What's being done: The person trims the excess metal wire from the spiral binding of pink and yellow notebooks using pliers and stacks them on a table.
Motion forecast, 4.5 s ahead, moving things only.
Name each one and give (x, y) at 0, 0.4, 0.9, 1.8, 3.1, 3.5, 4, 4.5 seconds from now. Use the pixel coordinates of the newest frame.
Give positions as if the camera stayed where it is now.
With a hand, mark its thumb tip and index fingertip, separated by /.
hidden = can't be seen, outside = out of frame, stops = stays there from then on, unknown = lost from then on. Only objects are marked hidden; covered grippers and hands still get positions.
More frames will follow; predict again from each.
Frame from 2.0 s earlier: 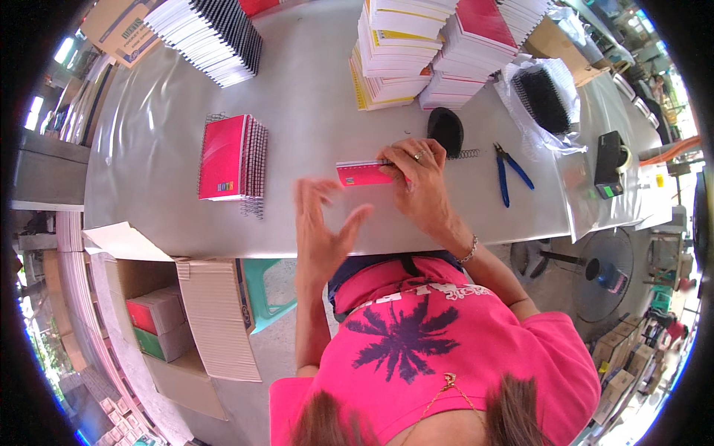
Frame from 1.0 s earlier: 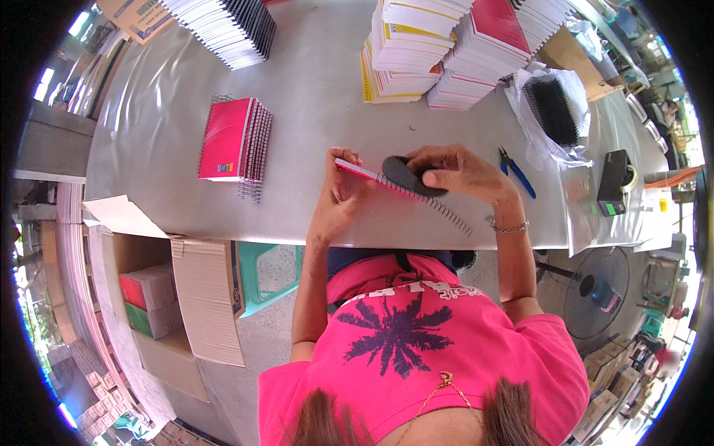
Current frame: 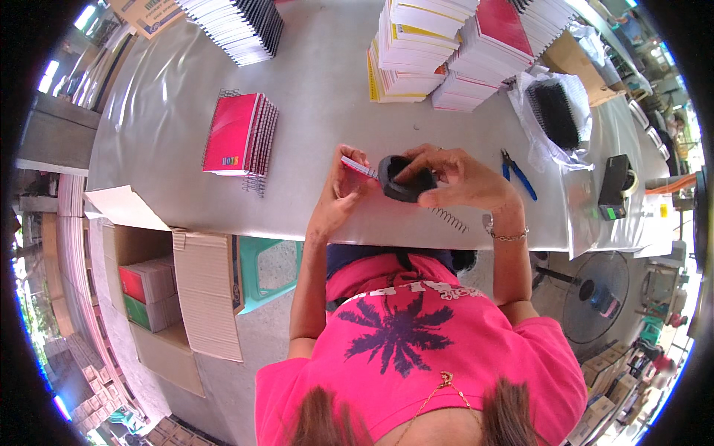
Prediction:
black spiral wire coil: (422, 201) (421, 194) (421, 194) (424, 175) (419, 175) (420, 176) (420, 182) (411, 178)
black rubber pad: (405, 178) (405, 168) (415, 164) (442, 151) stops
right hand: (419, 206)/(400, 182) (413, 188)/(400, 171) (425, 183)/(406, 171) (378, 180)/(375, 183) (378, 181)/(370, 174) (380, 198)/(374, 177) (375, 207)/(375, 185) (375, 193)/(374, 177)

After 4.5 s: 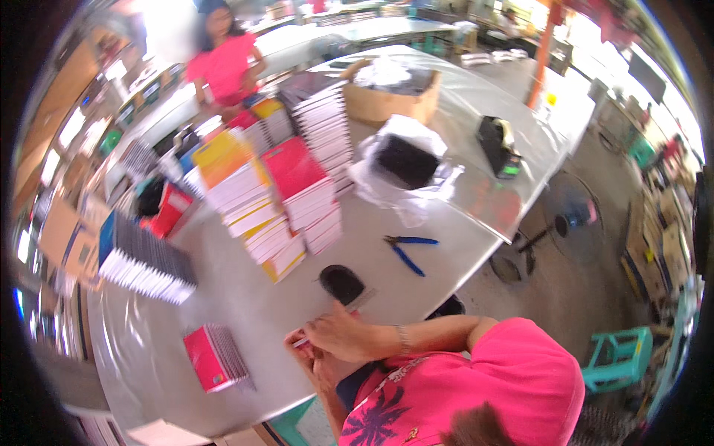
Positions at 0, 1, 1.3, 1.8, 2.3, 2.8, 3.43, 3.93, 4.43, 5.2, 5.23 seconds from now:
pink notebook: (315, 333) (325, 320) (324, 320) (326, 322) (327, 319) (327, 320) (329, 322) (328, 322) (330, 322) (329, 327) (328, 328)
black spiral wire coil: (343, 312) (322, 314) (322, 314) (324, 315) (323, 313) (323, 314) (326, 316) stops
left hand: (317, 341)/(301, 332) (306, 341)/(299, 335) (304, 344)/(295, 338) (300, 347)/(291, 337) (301, 347)/(296, 340) (302, 350)/(296, 341) (305, 350)/(297, 338) stops
right hand: (327, 340)/(318, 331) (310, 338)/(305, 333) (308, 341)/(305, 337) (305, 346)/(303, 338) (308, 341)/(300, 337) (310, 342)/(300, 339) (310, 344)/(306, 341) stops

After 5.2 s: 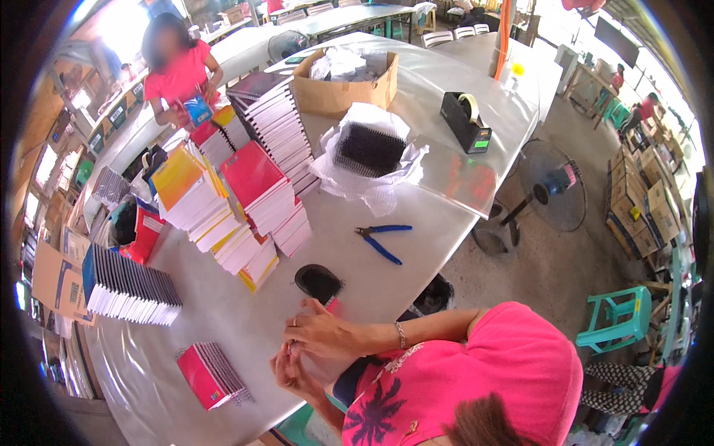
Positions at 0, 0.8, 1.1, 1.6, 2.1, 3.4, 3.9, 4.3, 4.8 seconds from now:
pink notebook: (312, 329) (323, 316) (320, 318) (325, 318) (319, 326) (312, 321) (282, 332) stops
black spiral wire coil: (311, 321) (321, 313) (318, 315) (321, 315) (316, 322) (310, 318) (282, 317) stops
blue-handled pliers: (379, 237) (379, 237) (390, 236) (387, 256) (343, 317) (323, 342) (299, 352) (300, 347) (305, 345)
left hand: (296, 351)/(285, 343) (306, 341)/(300, 335) (304, 340)/(298, 335) (306, 339)/(298, 333) (303, 339)/(296, 332) (303, 340)/(298, 332) (289, 331)/(280, 319) stops
right hand: (296, 351)/(293, 342) (369, 261)/(371, 227) (380, 248)/(383, 217) (371, 259)/(370, 236) (337, 330)/(329, 303) (330, 350)/(317, 328) (318, 347)/(302, 329) stops

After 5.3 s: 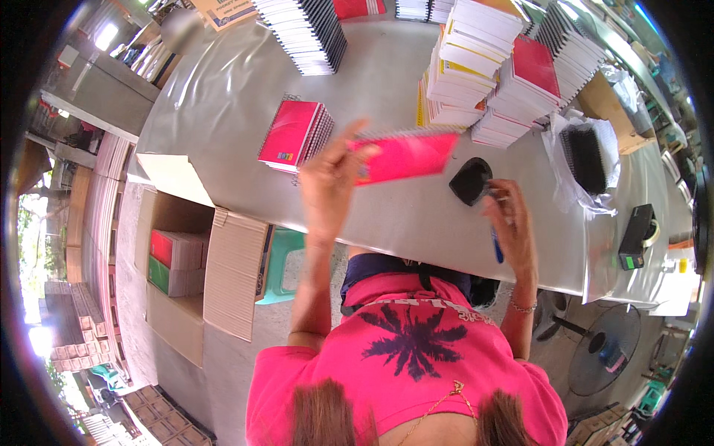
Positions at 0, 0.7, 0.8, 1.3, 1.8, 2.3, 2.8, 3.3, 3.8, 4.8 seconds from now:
pink notebook: (402, 157) (291, 128) (292, 131) (293, 122) (309, 123) stops
black spiral wire coil: (407, 135) (299, 125) (303, 130) (311, 124) (321, 131) stops
black rubber pad: (471, 181) (471, 181) (471, 181) (471, 181) (471, 181) (471, 181) (472, 184) (506, 184) (506, 175) (506, 175)
blue-handled pliers: (494, 223) (542, 211) stops
left hand: (366, 152)/(363, 128) (301, 88)/(316, 95) (312, 96)/(323, 103) (318, 136)/(294, 104) (323, 131)/(302, 94) (316, 125)/(297, 86) (441, 208)/(452, 169) (478, 191)/(493, 162) (470, 173)/(490, 150) (465, 166)/(474, 156)
right hand: (488, 200)/(490, 185) (534, 203)/(543, 193) (534, 203)/(543, 193) (534, 203)/(543, 192) (531, 209)/(541, 199) (525, 205)/(535, 197) (525, 203)/(536, 195) unknown

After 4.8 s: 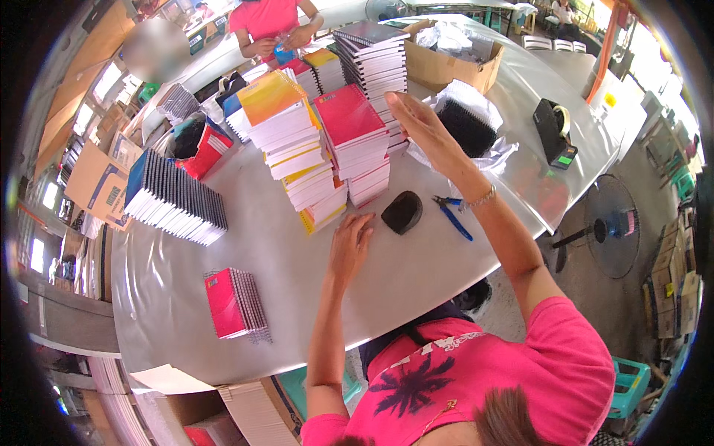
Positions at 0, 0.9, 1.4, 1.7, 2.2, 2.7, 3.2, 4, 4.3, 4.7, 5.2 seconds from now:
pink notebook: (348, 114) (395, 175) (379, 253) (365, 259) (359, 262) (362, 262) (361, 260) (359, 263) (358, 266) stops
black spiral wire coil: hidden hidden hidden hidden hidden (424, 226) (428, 231) (418, 231) (421, 236) stops
left hand: (370, 230)/(371, 215) (353, 239)/(347, 217) (379, 260)/(387, 240) (369, 267)/(374, 252) (397, 254)/(370, 248) (394, 251)/(373, 247) (394, 250)/(372, 244) (382, 254)/(365, 248) (379, 256)/(366, 251) stops
right hand: (387, 106)/(384, 103) (424, 190)/(419, 168) (426, 186)/(422, 177) (435, 139)/(436, 134) (437, 128)/(434, 124) (410, 237)/(403, 228) (406, 242)/(404, 235) (390, 249)/(385, 238) (387, 252)/(385, 243) (387, 254)/(381, 244) (385, 258)/(378, 247)

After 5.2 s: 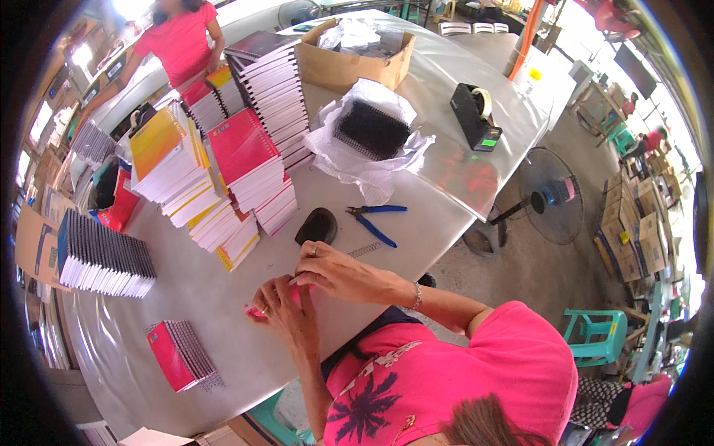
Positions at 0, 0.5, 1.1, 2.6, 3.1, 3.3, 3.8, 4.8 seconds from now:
black rubber pad: (317, 227) (317, 227) (317, 227) (317, 227) (313, 235) (322, 282) (305, 262) (316, 276)
black spiral wire coil: (339, 260) (339, 261) (347, 270) (347, 271) (345, 278) (339, 290) (350, 280) (339, 288)
left hand: (304, 285)/(290, 280) (304, 287)/(293, 277) (302, 289)/(293, 279) (305, 291)/(265, 289) (302, 294)/(253, 287) (304, 294)/(252, 287) (303, 295)/(253, 289) (304, 294)/(239, 277)
right hand: (306, 284)/(297, 275) (308, 282)/(300, 272) (309, 285)/(302, 272) (315, 280)/(312, 263) (318, 262)/(314, 237) (340, 287)/(309, 276) (317, 278)/(304, 267) (326, 276)/(308, 268)

